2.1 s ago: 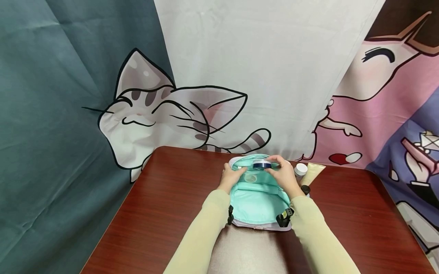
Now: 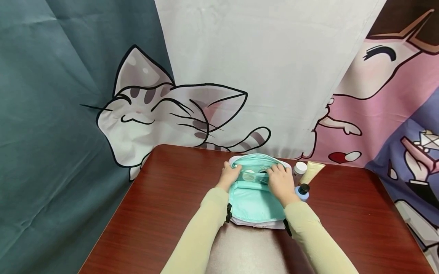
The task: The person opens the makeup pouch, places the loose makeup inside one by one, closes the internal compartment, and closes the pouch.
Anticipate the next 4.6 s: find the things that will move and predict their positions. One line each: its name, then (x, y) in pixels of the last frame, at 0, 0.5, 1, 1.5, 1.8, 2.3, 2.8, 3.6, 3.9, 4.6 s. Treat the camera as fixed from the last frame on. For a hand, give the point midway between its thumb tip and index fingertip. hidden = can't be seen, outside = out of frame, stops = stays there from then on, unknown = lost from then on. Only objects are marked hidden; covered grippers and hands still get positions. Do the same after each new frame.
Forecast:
blue bottle with black cap: (303, 193) (303, 193) (301, 194) (300, 195) (301, 195) (295, 184) (256, 194) (247, 213) stops
right hand: (269, 175) (273, 176) (290, 180) (304, 187) (302, 191) (296, 179) (257, 188) (259, 215) (260, 218) (292, 165)

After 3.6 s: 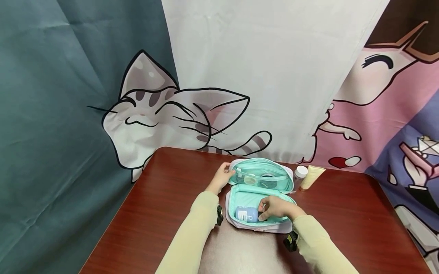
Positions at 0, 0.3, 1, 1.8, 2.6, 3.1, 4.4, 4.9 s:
clear bottle with white cap: (299, 177) (299, 177) (299, 177) (301, 169) (255, 190) (255, 201) (256, 209) (256, 209)
right hand: (260, 218) (261, 220) (293, 168) (303, 160) (264, 183) (267, 202) (310, 160) (314, 172)

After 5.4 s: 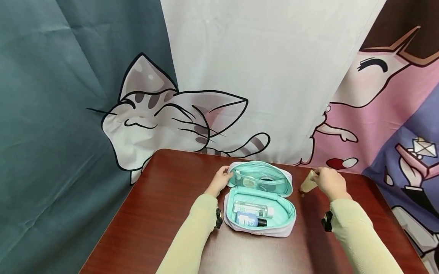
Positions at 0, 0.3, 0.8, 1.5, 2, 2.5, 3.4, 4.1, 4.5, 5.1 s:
pale yellow tube with gold cap: (309, 183) (317, 163) (272, 174) (256, 197) (257, 200) (272, 198) stops
left hand: (232, 170) (232, 170) (232, 171) (232, 171) (232, 171) (233, 171) (279, 189) (287, 186) (279, 185) (247, 177)
right hand: (313, 176) (325, 157) (284, 168) (268, 195) (272, 201) (289, 176) stops

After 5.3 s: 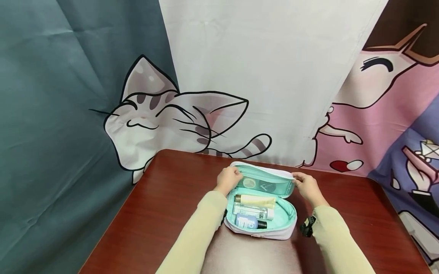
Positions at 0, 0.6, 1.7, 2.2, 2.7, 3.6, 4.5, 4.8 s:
lilac makeup pouch with mint lining: (261, 202) (261, 202) (261, 212) (261, 213) (256, 213) (256, 210) (258, 205) (259, 205)
left hand: (237, 177) (224, 167) (225, 198) (228, 196) (234, 189) (227, 188) (220, 216) (230, 230)
right hand: (293, 179) (292, 182) (297, 212) unknown

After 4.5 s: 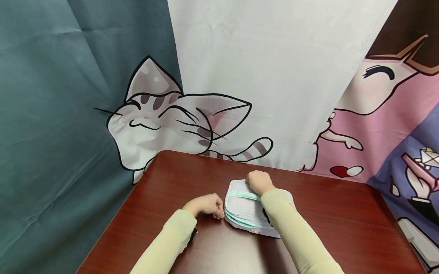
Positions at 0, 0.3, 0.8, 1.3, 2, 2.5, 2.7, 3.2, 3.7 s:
left hand: (221, 218) (231, 232) (230, 234) (230, 219) (233, 220) stops
right hand: (249, 183) (250, 182) (247, 185) (230, 239) (228, 232) (244, 239) (256, 240) (273, 242) (290, 239)

